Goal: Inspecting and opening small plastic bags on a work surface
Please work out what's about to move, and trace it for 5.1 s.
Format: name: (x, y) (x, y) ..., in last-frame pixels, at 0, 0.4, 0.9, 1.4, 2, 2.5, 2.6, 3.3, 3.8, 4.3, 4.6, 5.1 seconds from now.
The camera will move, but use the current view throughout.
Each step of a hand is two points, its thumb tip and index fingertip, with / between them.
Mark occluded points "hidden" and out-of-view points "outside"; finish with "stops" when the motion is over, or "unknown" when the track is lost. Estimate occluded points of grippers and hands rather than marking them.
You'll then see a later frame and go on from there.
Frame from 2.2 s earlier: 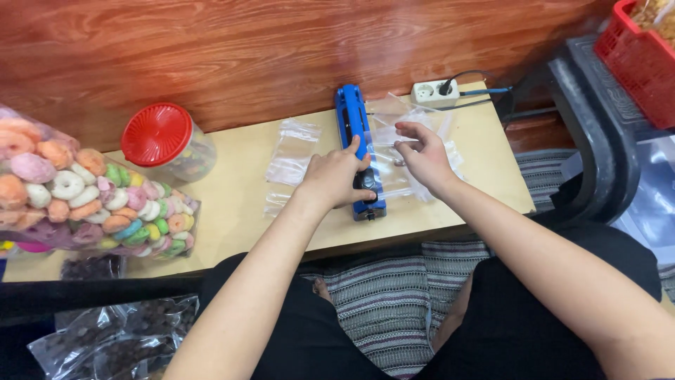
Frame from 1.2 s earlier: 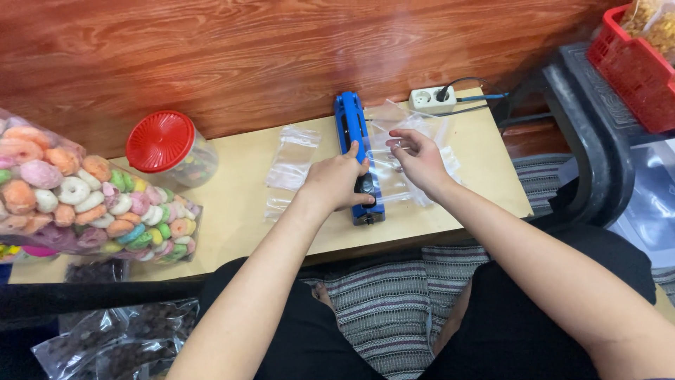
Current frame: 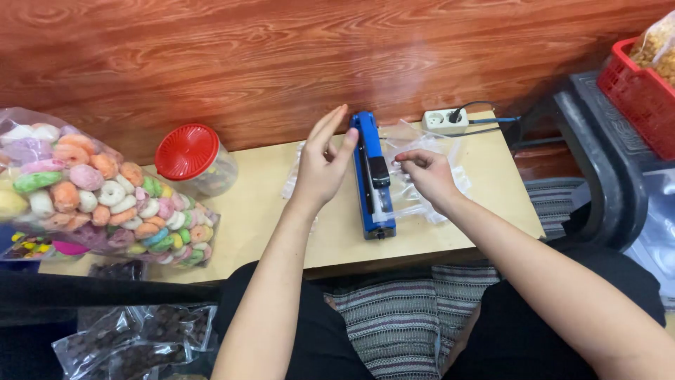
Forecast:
clear plastic zip bag: (409, 177) (432, 136) (429, 137) (421, 141) (408, 153) (409, 153) (406, 151) (408, 150) (418, 137) (426, 130) stops
left hand: (353, 132)/(345, 108) (365, 141)/(360, 122) (398, 157)/(395, 146) (392, 143)/(387, 130) (377, 133)/(381, 137) (381, 132)/(379, 123) (385, 138)/(367, 109) (384, 139)/(351, 98) (392, 149)/(361, 103) (390, 160)/(391, 146) (395, 167)/(394, 162) (404, 175)/(399, 174)
right hand: (401, 164)/(396, 157) (447, 120)/(440, 108) (446, 120)/(441, 111) (436, 125)/(431, 119) (421, 140)/(415, 132) (421, 137)/(415, 129) (422, 136)/(416, 128) (417, 139)/(414, 128) (426, 126)/(420, 127) (433, 120)/(428, 121) stops

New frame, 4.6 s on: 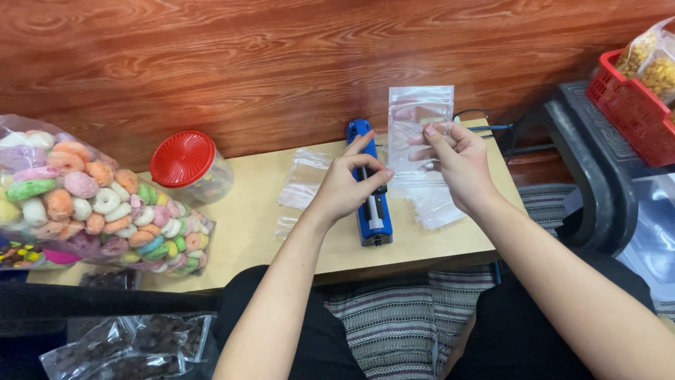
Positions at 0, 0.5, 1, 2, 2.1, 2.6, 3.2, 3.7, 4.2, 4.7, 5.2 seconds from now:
clear plastic zip bag: (420, 138) (420, 139) (414, 142) (394, 166) (394, 165) (403, 151) (383, 150) (395, 149) (402, 150) (398, 149) (421, 150)
left hand: (390, 174)/(389, 169) (399, 183)/(394, 181) (394, 169)/(392, 170) (362, 138)/(359, 132) (361, 134)/(355, 125) (374, 150)/(369, 138) (401, 145)/(390, 136) (380, 136)/(378, 126) (380, 150)/(372, 134) (377, 149)/(375, 149) (377, 159)/(368, 154)
right hand: (427, 127)/(423, 130) (427, 127)/(423, 131) (422, 133)/(417, 132) (399, 156)/(395, 156) (400, 156)/(396, 155) (433, 126)/(402, 131) (410, 147)/(404, 147) (402, 161)/(399, 157) (410, 156)/(406, 149) (421, 147)/(421, 146) (437, 150)/(428, 132)

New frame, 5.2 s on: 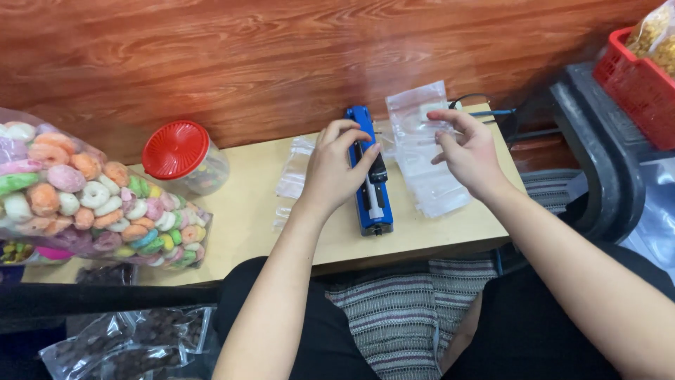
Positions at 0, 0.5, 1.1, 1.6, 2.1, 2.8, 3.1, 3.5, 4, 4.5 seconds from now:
clear plastic zip bag: (422, 135) (402, 177) stops
left hand: (377, 144)/(368, 140) (376, 154)/(380, 148) (369, 162)/(375, 147) (379, 175)/(376, 151) (378, 179)/(375, 155) (380, 194)/(377, 167) (380, 199)/(378, 170) (380, 200)/(378, 171) (375, 210)/(374, 181) (378, 209)/(374, 180)
right hand: (439, 135)/(430, 115) (403, 170)/(396, 152) (401, 178)/(391, 163) stops

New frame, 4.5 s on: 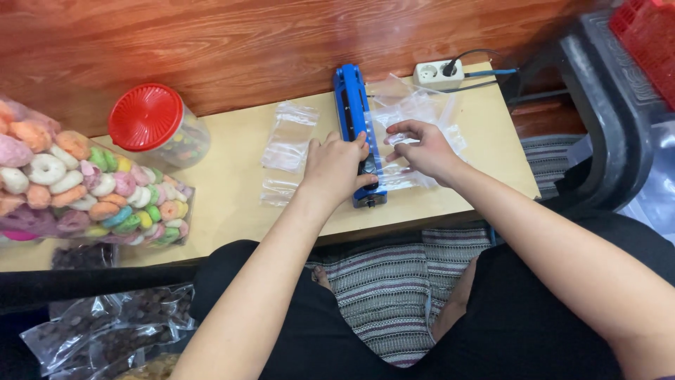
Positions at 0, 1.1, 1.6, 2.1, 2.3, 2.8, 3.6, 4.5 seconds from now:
clear plastic zip bag: (397, 149) (398, 149) (398, 151) (399, 138) (418, 104) (399, 111) (395, 119) (403, 106)
left hand: (371, 180)/(367, 149) (370, 180)/(367, 149) (370, 179)/(367, 149) (317, 84)/(316, 56) (323, 83)/(321, 64) (365, 100)/(358, 82) (359, 99)/(317, 56) (371, 105)/(333, 62)
right hand: (397, 149)/(387, 132) (398, 148)/(387, 131) (398, 148)/(388, 131) (400, 140)/(391, 121) (431, 105)/(426, 88) (421, 117)/(412, 92) (416, 123)/(405, 100) (422, 113)/(416, 87)

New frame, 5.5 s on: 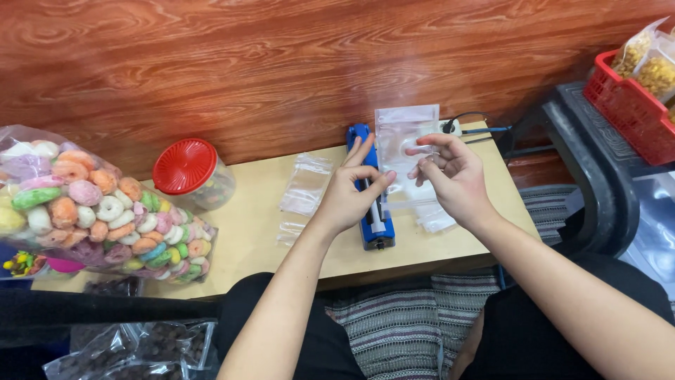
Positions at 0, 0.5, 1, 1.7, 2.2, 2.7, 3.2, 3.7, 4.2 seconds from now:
clear plastic zip bag: (408, 157) (412, 153) (417, 146) (416, 147) (407, 163) (392, 174) stops
left hand: (393, 176)/(391, 183) (399, 187)/(391, 188) (386, 183)/(386, 177) (386, 188)/(387, 184) (374, 164)/(364, 135) (361, 153)/(341, 129) (356, 148)/(341, 131) (357, 150)/(343, 131) (356, 150)/(337, 130)
right hand: (422, 162)/(419, 142) (425, 159)/(425, 137) (431, 154)/(432, 133) (428, 154)/(430, 133) (416, 166)/(414, 144) (406, 178)/(400, 159) stops

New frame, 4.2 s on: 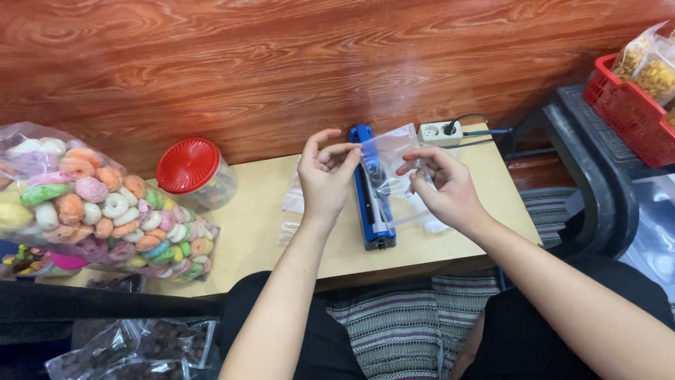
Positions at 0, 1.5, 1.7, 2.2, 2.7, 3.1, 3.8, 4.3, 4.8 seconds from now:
clear plastic zip bag: (393, 174) (394, 178) (394, 178) (393, 176) (394, 178) (393, 181) (394, 176) (372, 142) (406, 134)
left hand: (359, 151)/(341, 131) (360, 155)/(342, 128) (358, 155)/(343, 130) (360, 152)/(344, 129) (361, 154)/(358, 146) (360, 156)/(360, 151) (360, 146)/(357, 143) (347, 136)/(342, 133) (406, 166)/(407, 143)
right hand: (412, 176)/(406, 156) (411, 176)/(404, 157) (409, 177)/(403, 158) (411, 177)/(404, 157) (412, 176)/(405, 158) (409, 178)/(403, 160) (411, 176)/(404, 157) (402, 174)/(398, 170) (404, 152)/(401, 154)

